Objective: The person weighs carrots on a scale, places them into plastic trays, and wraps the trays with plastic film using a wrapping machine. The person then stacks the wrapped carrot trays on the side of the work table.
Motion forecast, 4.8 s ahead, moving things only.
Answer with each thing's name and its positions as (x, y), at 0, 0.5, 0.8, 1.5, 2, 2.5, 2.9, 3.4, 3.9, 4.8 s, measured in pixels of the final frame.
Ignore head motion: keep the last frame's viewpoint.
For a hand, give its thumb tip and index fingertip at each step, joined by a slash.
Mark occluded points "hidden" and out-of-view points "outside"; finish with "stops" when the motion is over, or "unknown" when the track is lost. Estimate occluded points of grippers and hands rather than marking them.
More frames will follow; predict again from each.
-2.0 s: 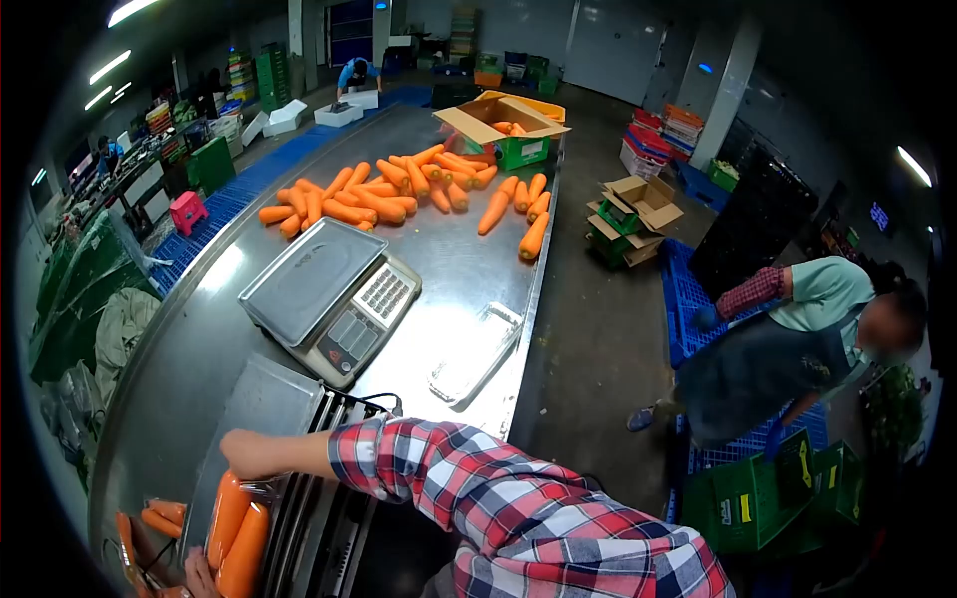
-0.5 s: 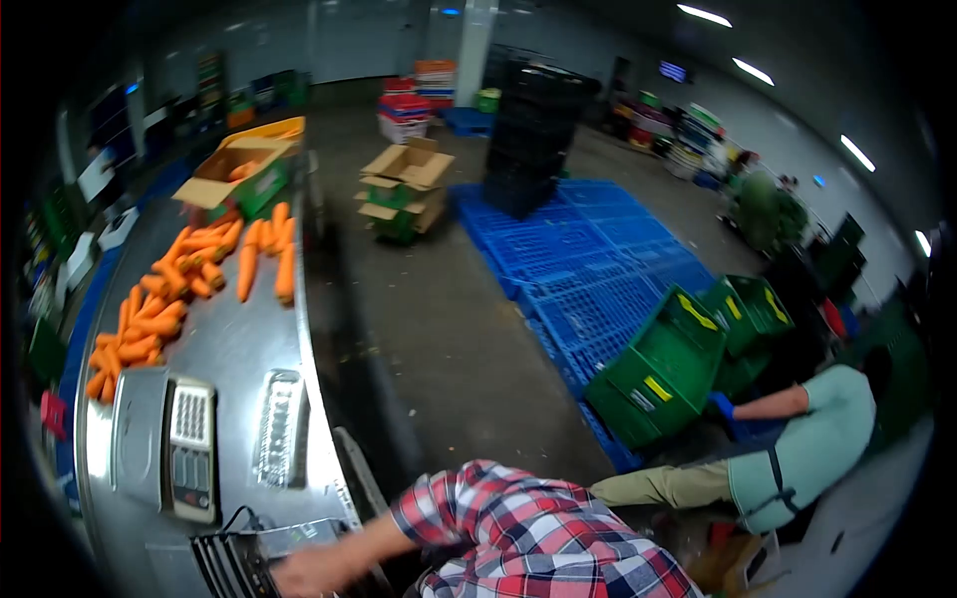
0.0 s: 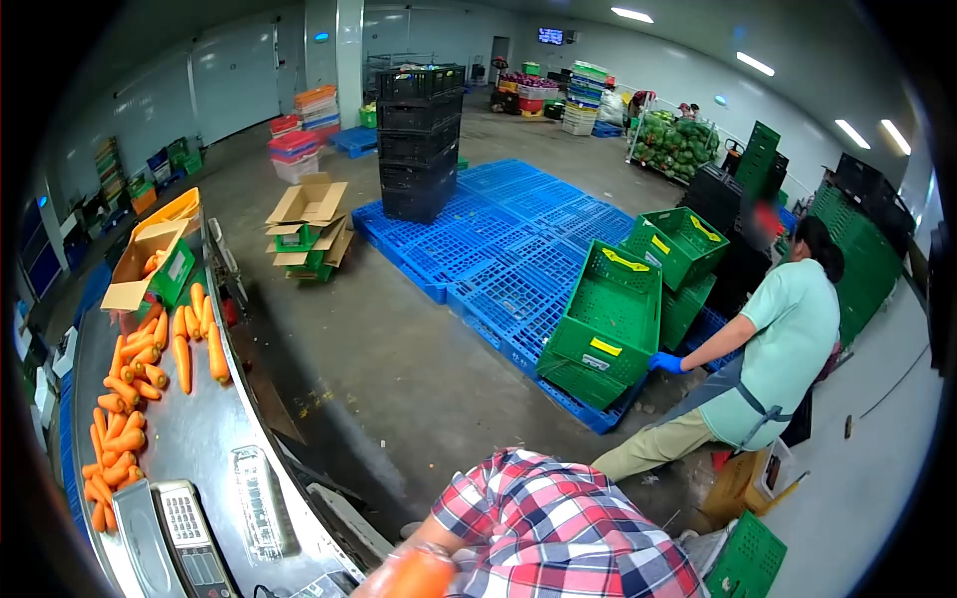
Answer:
film-wrapped tray of two carrots: (416, 576) (404, 577) outside hidden hidden hidden hidden hidden hidden hidden
carrot: (217, 353) (217, 353) (217, 353) (217, 353) (217, 353) (217, 353) (217, 353) (217, 353) (186, 382) (136, 503)
left hand: (438, 488)/(447, 478) (434, 489)/(460, 480) outside unknown
right hand: (303, 566)/(313, 585) (327, 557)/(321, 575) (330, 579)/outside outside outside outside (273, 546)/(269, 548) (228, 388)/(217, 386) (195, 375)/(181, 383) (180, 443)/(183, 448)

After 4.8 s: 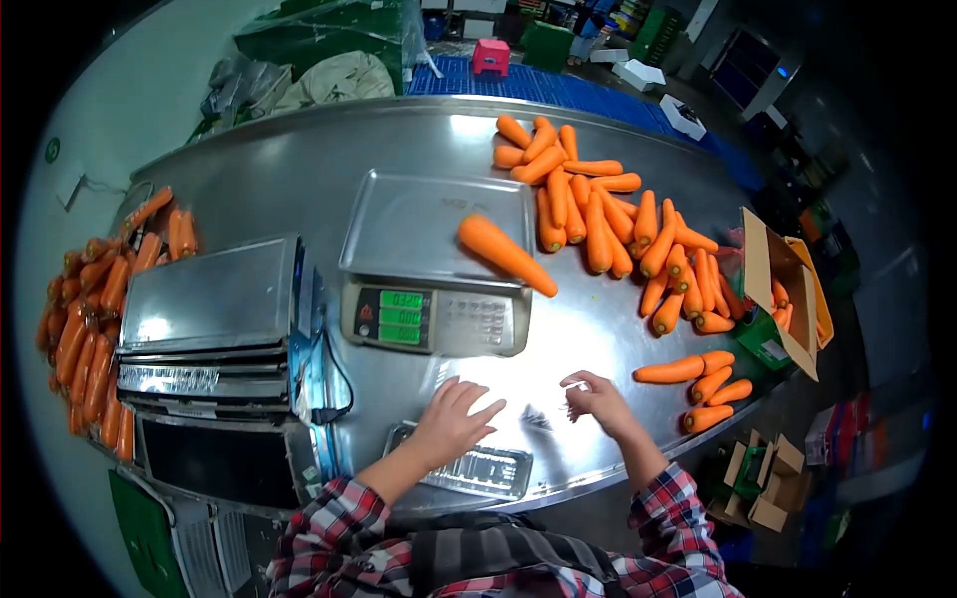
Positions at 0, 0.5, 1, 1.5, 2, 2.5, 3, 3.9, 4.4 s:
clear plastic tray: (538, 407) (571, 396) (565, 402) (561, 407) (557, 410) (555, 417) (541, 416) (516, 420) (520, 416)
carrot: (505, 254) (505, 254) (526, 279) (560, 407) (537, 420) (533, 426) (537, 424) (505, 424) (505, 421)
carrot: (728, 393) (728, 393) (728, 393) (728, 393) (730, 392) (737, 392) (565, 274) (530, 413) (534, 410)
left hand: (487, 424)/(497, 405) (460, 468)/(452, 446) (463, 431)/(470, 412) (522, 413)/(544, 375) (505, 423)/(529, 387) (504, 426)/(525, 392) (498, 428)/(511, 397) (468, 424)/(482, 394) (473, 413)/(469, 376)
right hand: (568, 392)/(563, 385) (579, 316)/(594, 295) (550, 310)/(559, 288) (592, 424)/(599, 405) (743, 381)/(756, 381) (765, 374)/(769, 371) (609, 286)/(619, 273) (560, 443)/(570, 414) (583, 433)/(593, 417)

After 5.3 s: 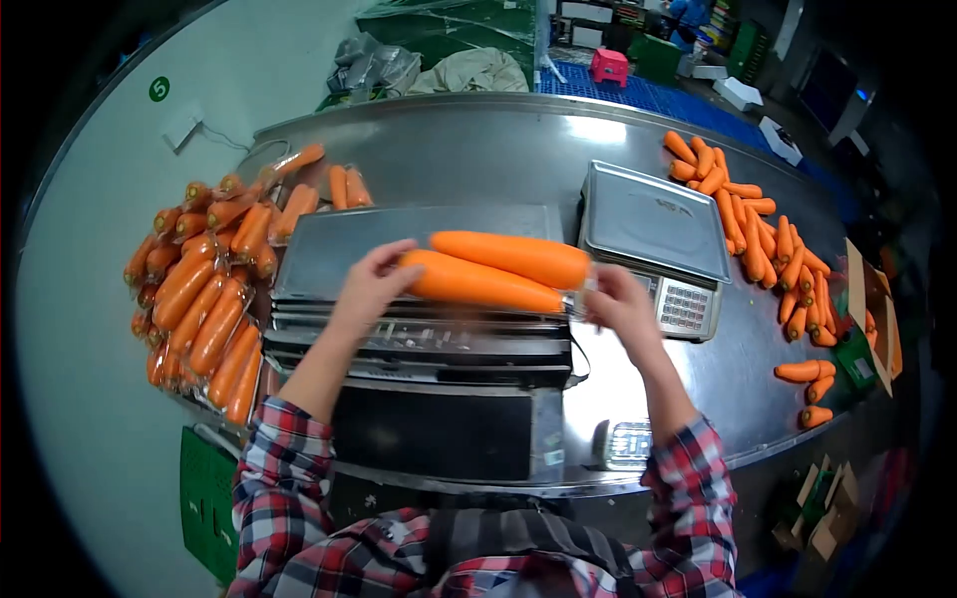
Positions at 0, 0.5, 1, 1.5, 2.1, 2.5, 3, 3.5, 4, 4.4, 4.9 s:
clear plastic tray: (493, 278) (371, 266) (376, 266) (377, 265) (369, 268) (369, 268) (369, 268) (369, 268) (346, 324) (360, 429) (335, 494)
carrot: (480, 284) (367, 273) (367, 276) (368, 278) (360, 279) (360, 279) (360, 279) (360, 279) (337, 338) (353, 444) (329, 508)
carrot: (513, 259) (373, 246) (377, 249) (382, 249) (383, 251) (383, 251) (383, 251) (383, 251) (353, 305) (365, 415) (341, 500)
sheet of plastic film: hidden hidden hidden hidden hidden (362, 330) (299, 259) (365, 262) (334, 321) (350, 426) (313, 485)
left hand: (417, 268)/(414, 246) (314, 267)/(317, 251) (305, 261)/(306, 247) (324, 242)/(330, 231) (287, 264)/(288, 263) (286, 325)/(279, 331) (212, 236)/(209, 259) (318, 240)/(314, 242) (274, 297)/(277, 305) (283, 424)/(289, 439) (256, 486)/(283, 479)
right hand: (589, 293)/(586, 278) (400, 253)/(416, 229) (496, 257)/(496, 291) (416, 265)/(433, 240) (506, 292)/(514, 295) (463, 333)/(479, 341) (509, 226)/(519, 254) (449, 241)/(452, 245) (432, 320)/(435, 342) (442, 405)/(445, 410) (332, 467)/(333, 468)

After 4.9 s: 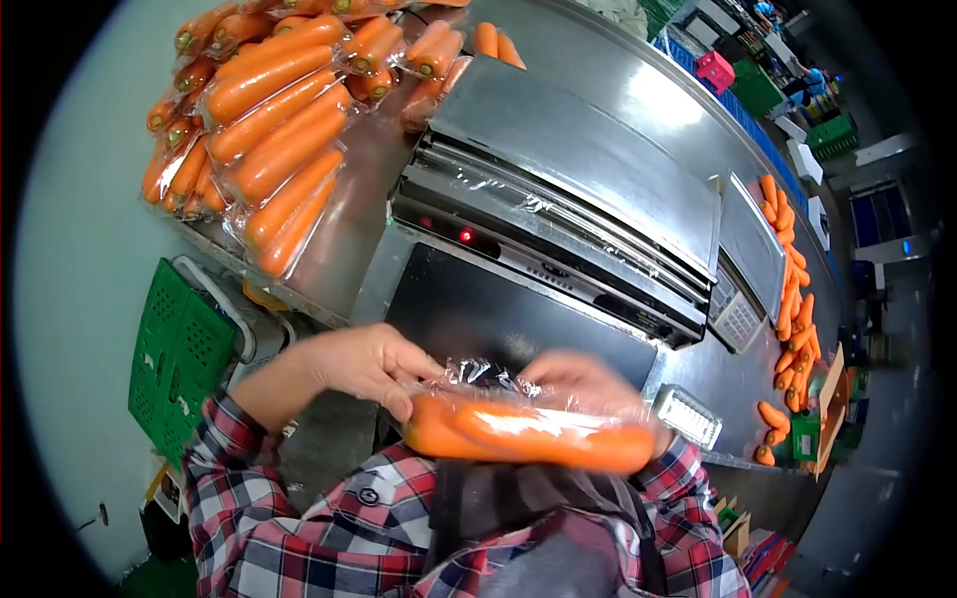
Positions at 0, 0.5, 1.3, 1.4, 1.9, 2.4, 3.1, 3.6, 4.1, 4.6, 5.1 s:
clear plastic tray: (526, 425) (481, 404) (447, 6) (455, 11) hidden hidden hidden hidden hidden hidden hidden
carrot: (501, 441) (456, 434) outside outside hidden hidden hidden hidden hidden hidden hidden
carrot: (550, 435) (504, 399) (451, 16) (458, 19) hidden hidden hidden hidden hidden hidden hidden
carrot: (776, 437) (776, 437) (776, 437) (776, 437) (776, 437) (776, 437) (781, 438) (755, 402) (725, 404) (714, 403) (722, 408)
carrot: hidden hidden hidden hidden hidden (782, 359) (782, 359) (782, 359) (787, 367) (788, 386) (715, 416)
sheet of plastic film: (516, 416) (481, 401) (451, 5) (458, 10) hidden hidden hidden hidden hidden hidden hidden
left hand: (419, 418)/(443, 400) (508, 361)/(550, 388) outside/(401, 5) outside/(429, 2) (631, 34)/(621, 29) (723, 447)/(738, 436) (735, 411)/(745, 403) (760, 429)/(770, 398) (731, 404)/(742, 388) (718, 402)/(728, 380) (723, 400)/(738, 387)
right hand: (542, 392)/(525, 390) (605, 335)/(540, 334) (619, 372)/(596, 362) (638, 389)/(620, 380) (679, 446)/(680, 440) (718, 445)/(715, 442) (792, 434)/(790, 441) (772, 410)/(767, 406) (802, 378)/(801, 387) (802, 396)/(799, 398) (744, 437)/(753, 424)

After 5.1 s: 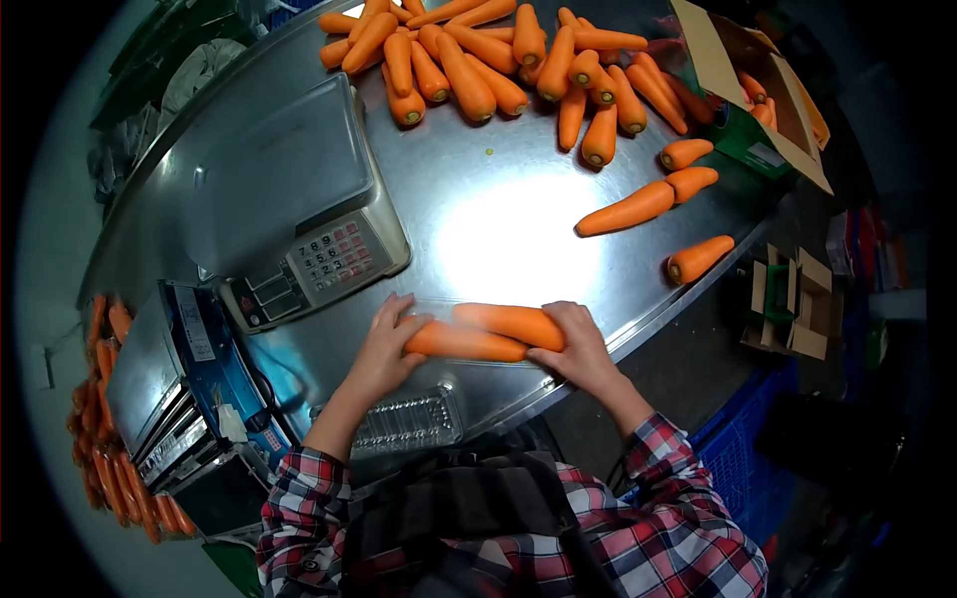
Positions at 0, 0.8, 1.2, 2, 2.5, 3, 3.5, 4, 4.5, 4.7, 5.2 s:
clear plastic tray: (486, 333) (378, 257) (284, 194) (300, 191) (303, 209) (148, 337) (131, 417) stops
carrot: (464, 342) (361, 276) (273, 213) (290, 208) (296, 228) (145, 354) (130, 424) stops
carrot: (510, 324) (409, 233) (308, 174) (320, 167) (308, 190) (137, 323) (128, 403) stops
sheet of plastic film: hidden hidden hidden hidden hidden hidden (157, 458) (157, 456) (96, 462) (132, 397) (134, 417)
left hand: (420, 359)/(426, 317) (305, 302)/(285, 259) (222, 229)/(212, 215) (247, 229)/(240, 214) (243, 275)/(230, 254) (126, 405)/(112, 380) (125, 449)/(112, 430) (141, 472)/(141, 478) (79, 467)/(81, 468) (104, 400)/(106, 393) (116, 427)/(122, 429)
right hand: (536, 352)/(545, 310) (483, 242)/(478, 218) (354, 159)/(359, 147) (370, 166)/(386, 156) (355, 185)/(373, 182) (153, 324)/(165, 322) (141, 426)/(150, 422) (167, 441)/(176, 440) (71, 411)/(78, 427) (120, 357)/(125, 354) (130, 394)/(145, 402)

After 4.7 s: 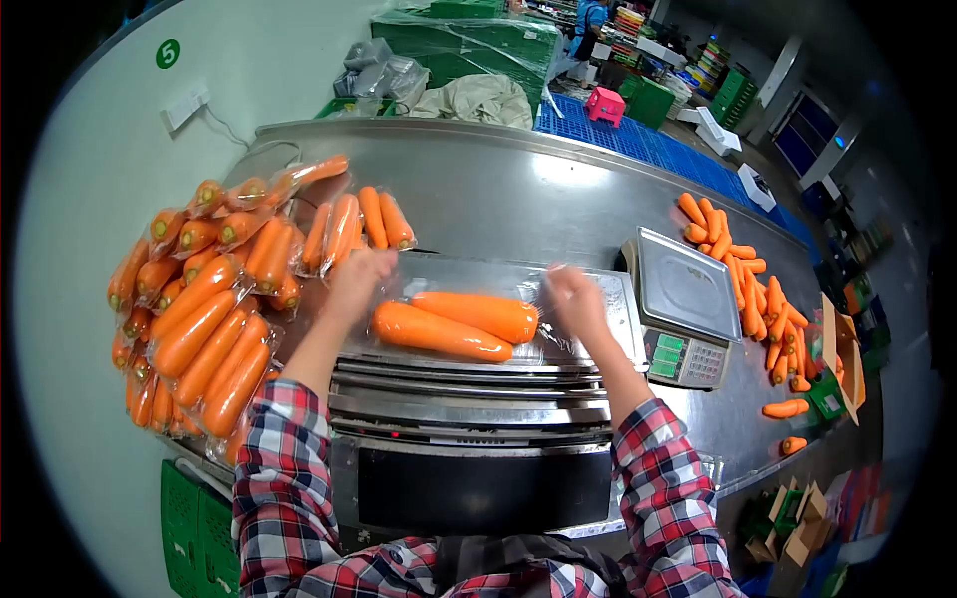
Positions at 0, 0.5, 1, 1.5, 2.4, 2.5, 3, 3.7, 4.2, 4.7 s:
stack of clear plastic trays: (682, 470) (682, 470) (682, 470) (682, 470) (682, 470) (682, 470) (682, 470) (676, 469) (707, 463) (732, 458)
clear plastic tray: (456, 326) (450, 331) (445, 494) (481, 565) (525, 564) (514, 563) (322, 209) hidden hidden hidden
carrot: (440, 332) (437, 341) (430, 505) (472, 590) (507, 580) (496, 578) (314, 194) hidden hidden hidden
carrot: (478, 314) (472, 319) (463, 482) (488, 550) (548, 556) (534, 556) (333, 220) hidden hidden hidden
sheet of plastic film: (464, 311) (451, 331) (444, 491) (495, 551) (523, 560) (512, 558) (321, 209) hidden hidden hidden
left hand: (382, 261)/(391, 258) (373, 305)/(370, 315) (358, 472)/(358, 482) outside/(409, 571) (454, 546)/(488, 553) (442, 541)/(465, 548) (274, 228)/(288, 228) (294, 255)/(304, 254) (701, 472)/(709, 464) (725, 447)/(730, 440)
right hand: (556, 278)/(555, 281) (544, 319)/(541, 342) (538, 481)/(542, 492) (602, 456)/(597, 458) (590, 521)/(566, 531) (578, 518)/(560, 528) (623, 483)/(608, 479) (670, 494)/(672, 487) (731, 473)/(735, 468) (772, 406)/(774, 398)

